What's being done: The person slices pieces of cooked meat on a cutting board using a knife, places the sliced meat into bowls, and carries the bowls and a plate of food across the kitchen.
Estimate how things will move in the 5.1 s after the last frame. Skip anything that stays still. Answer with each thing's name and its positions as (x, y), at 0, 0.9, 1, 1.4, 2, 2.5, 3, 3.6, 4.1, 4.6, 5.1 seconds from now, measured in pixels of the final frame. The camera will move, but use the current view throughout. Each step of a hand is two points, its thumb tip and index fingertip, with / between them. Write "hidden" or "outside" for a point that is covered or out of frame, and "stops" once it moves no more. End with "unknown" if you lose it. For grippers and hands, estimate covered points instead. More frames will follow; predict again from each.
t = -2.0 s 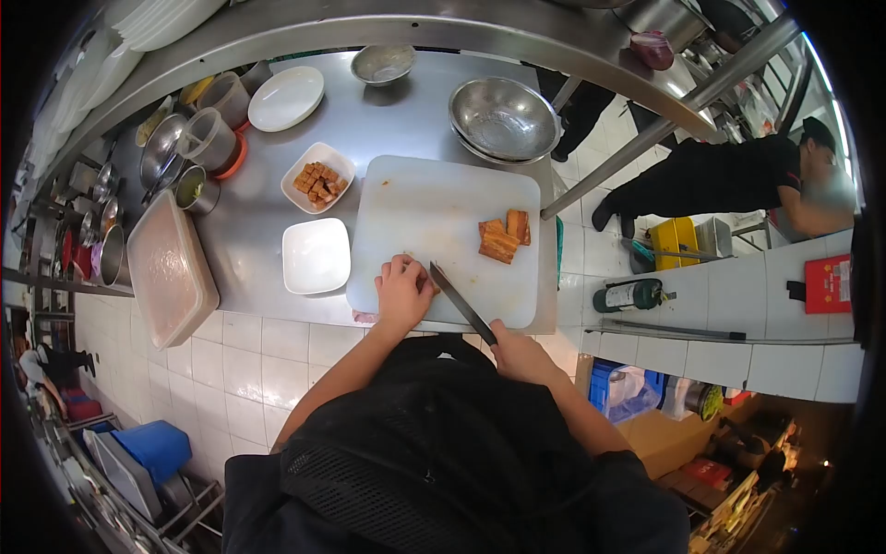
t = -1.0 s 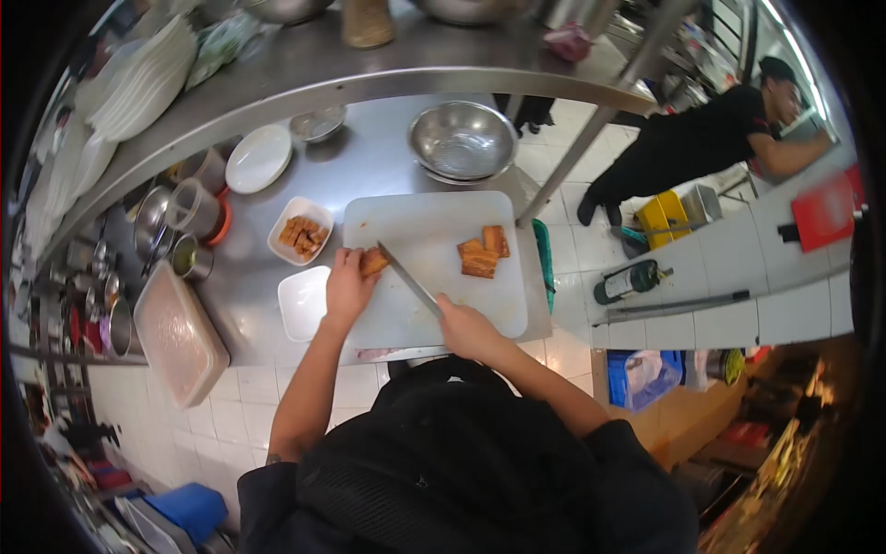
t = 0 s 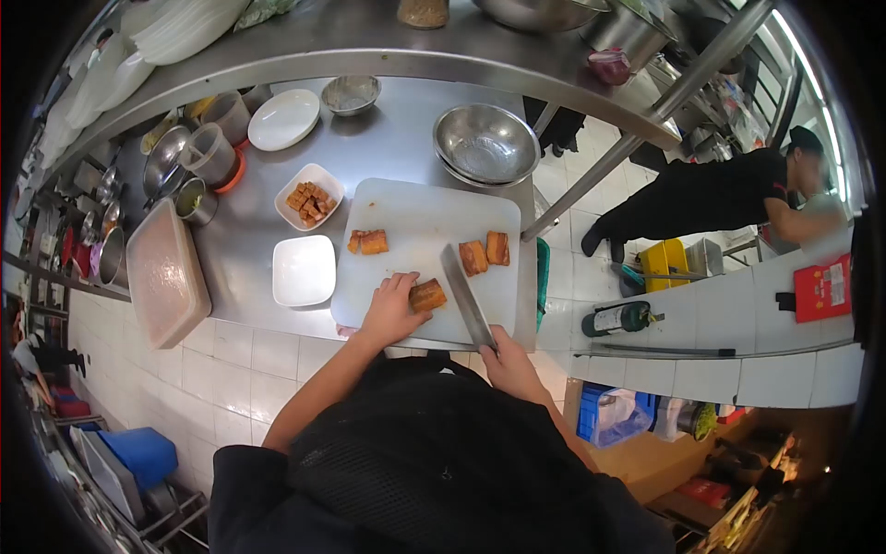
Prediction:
kitchen knife: (467, 298) (414, 259) (416, 274) (403, 259) (433, 280) (450, 255) (459, 297) (458, 298) (454, 301) (403, 253) (523, 288)
piece of cooked meat: (426, 295) (416, 297) (417, 299) (421, 291) (432, 291) (428, 291) (427, 286) (429, 288) (428, 288) (375, 239) (373, 239)
left hand: (421, 311)/(423, 281) (416, 315)/(410, 286) (411, 314)/(405, 284) (414, 312)/(407, 290) (430, 302)/(422, 278) (431, 313)/(415, 274) (414, 284)/(397, 253) (419, 310)/(410, 274) (421, 311)/(417, 271) (370, 254)/(366, 211) (471, 275)/(471, 247)
right hand: (486, 346)/(488, 335) (437, 302)/(440, 286) (442, 320)/(445, 305) (425, 308)/(427, 292) (459, 334)/(458, 312) (468, 305)/(471, 288) (484, 342)/(486, 327) (477, 344)/(480, 330) (470, 349)/(475, 332) (419, 298)/(424, 284) (514, 327)/(518, 315)

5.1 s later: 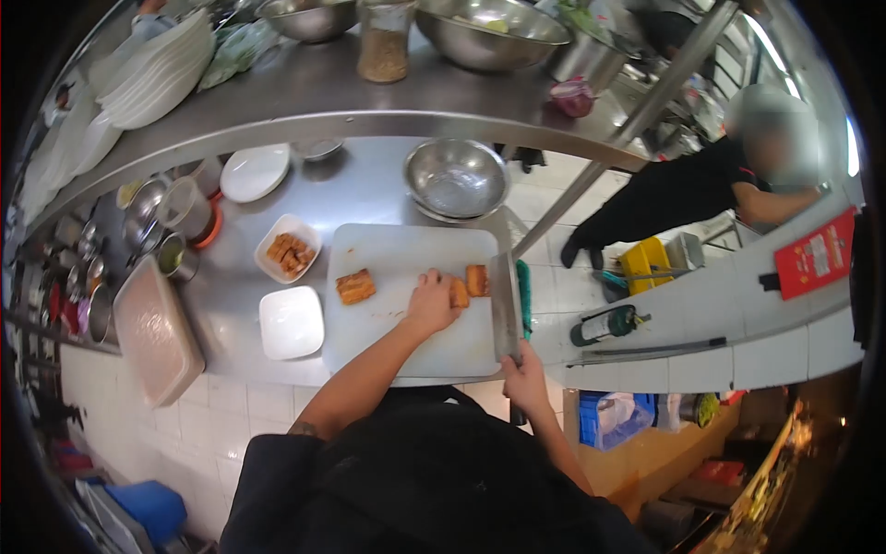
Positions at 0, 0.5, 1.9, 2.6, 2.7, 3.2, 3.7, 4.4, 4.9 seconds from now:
kitchen knife: (507, 319) (447, 331) (440, 320) (436, 309) (430, 299) (486, 327) (451, 342) (531, 344) (484, 329)
piece of cooked meat: (455, 292) (435, 339) (436, 334) (443, 328) (442, 326) (438, 329) (407, 341) stops
piece of cooked meat: (478, 280) (478, 280) (478, 280) (478, 280) (478, 280) (478, 280) (478, 280) (477, 293) (452, 343)
left hand: (454, 311)/(452, 283) (435, 355)/(423, 329) (434, 349)/(424, 328) (443, 344)/(433, 322) (443, 343)/(433, 322) (445, 347)/(431, 313) (420, 354)/(397, 317) (483, 300)/(470, 275) (452, 365)/(440, 332)
right hand: (502, 357)/(505, 345) (475, 374)/(475, 361) (474, 365)/(472, 347) (469, 361)/(467, 346) (459, 345)/(459, 331) (505, 376)/(510, 364) (485, 379)/(483, 367) (528, 386)/(531, 380) (501, 374)/(502, 362)

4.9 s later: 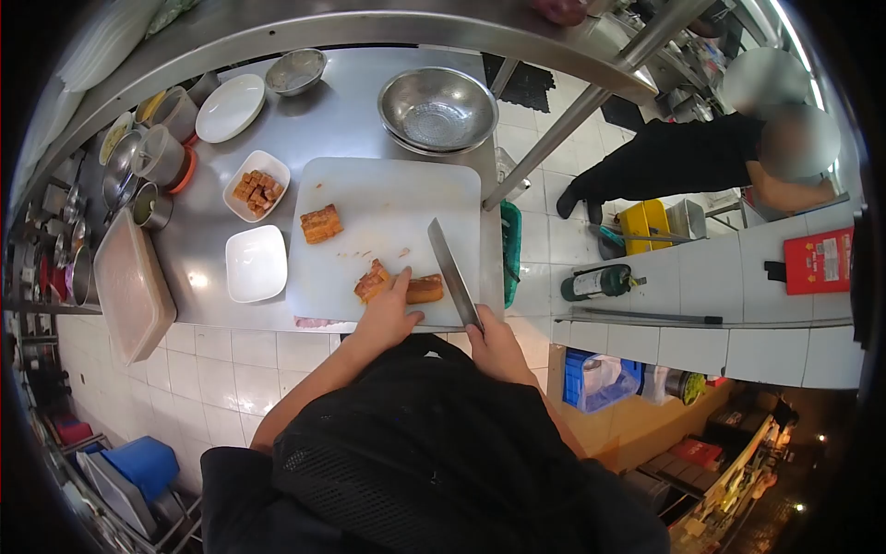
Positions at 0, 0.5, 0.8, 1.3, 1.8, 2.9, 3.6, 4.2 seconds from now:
kitchen knife: (454, 274) (447, 298) (426, 246) (423, 257) (454, 276) (448, 210) stops
piece of cooked meat: (372, 283) (372, 283) (372, 283) (372, 283) (372, 283) (372, 283) (374, 281) (336, 237)
piece of cooked meat: (422, 288) (435, 290) (431, 290) (436, 288) (439, 286) (435, 286) (378, 275) (332, 233)
left hand: (420, 312)/(409, 275) (423, 304)/(423, 281) (423, 304)/(421, 282) (413, 298)/(415, 288) (434, 295)/(426, 273) (425, 310)/(419, 277) (376, 306)/(355, 284) (323, 262)/(311, 238)
right hand: (472, 327)/(474, 313) (466, 349)/(469, 334) (441, 301)/(443, 281) (434, 314)/(437, 297) (469, 325)/(476, 308) (464, 283)/(457, 254) (395, 283)/(374, 258) (341, 252)/(341, 220)

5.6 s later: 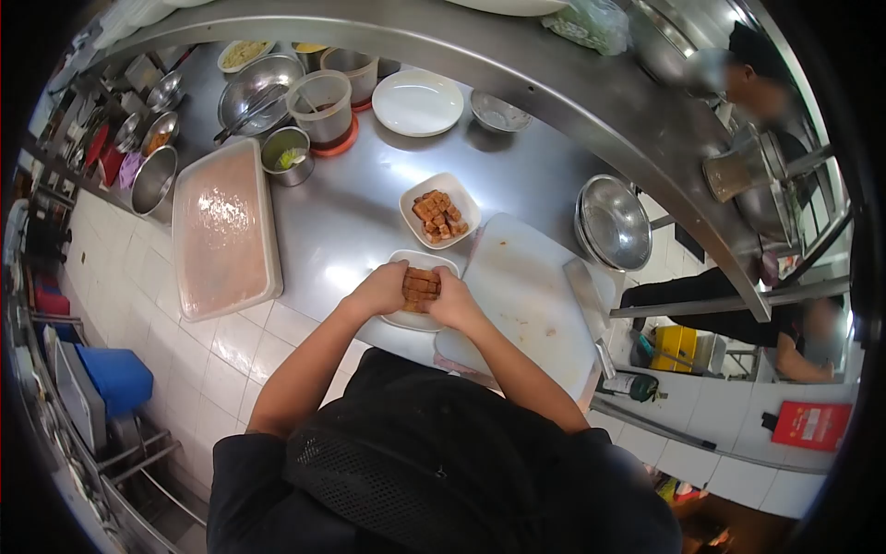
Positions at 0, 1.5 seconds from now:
piece of cooked meat: (422, 277) (327, 351)
piece of cooked meat: (419, 295) (342, 365)
piece of cooked meat: (421, 291) (338, 366)
square white bowl: (419, 292) (335, 360)
square white bowl of meat chunks: (439, 212) (401, 267)
left hand: (397, 295)/(405, 269) (331, 399)/(340, 399)
right hand: (423, 305)/(433, 271) (436, 273)/(427, 261)

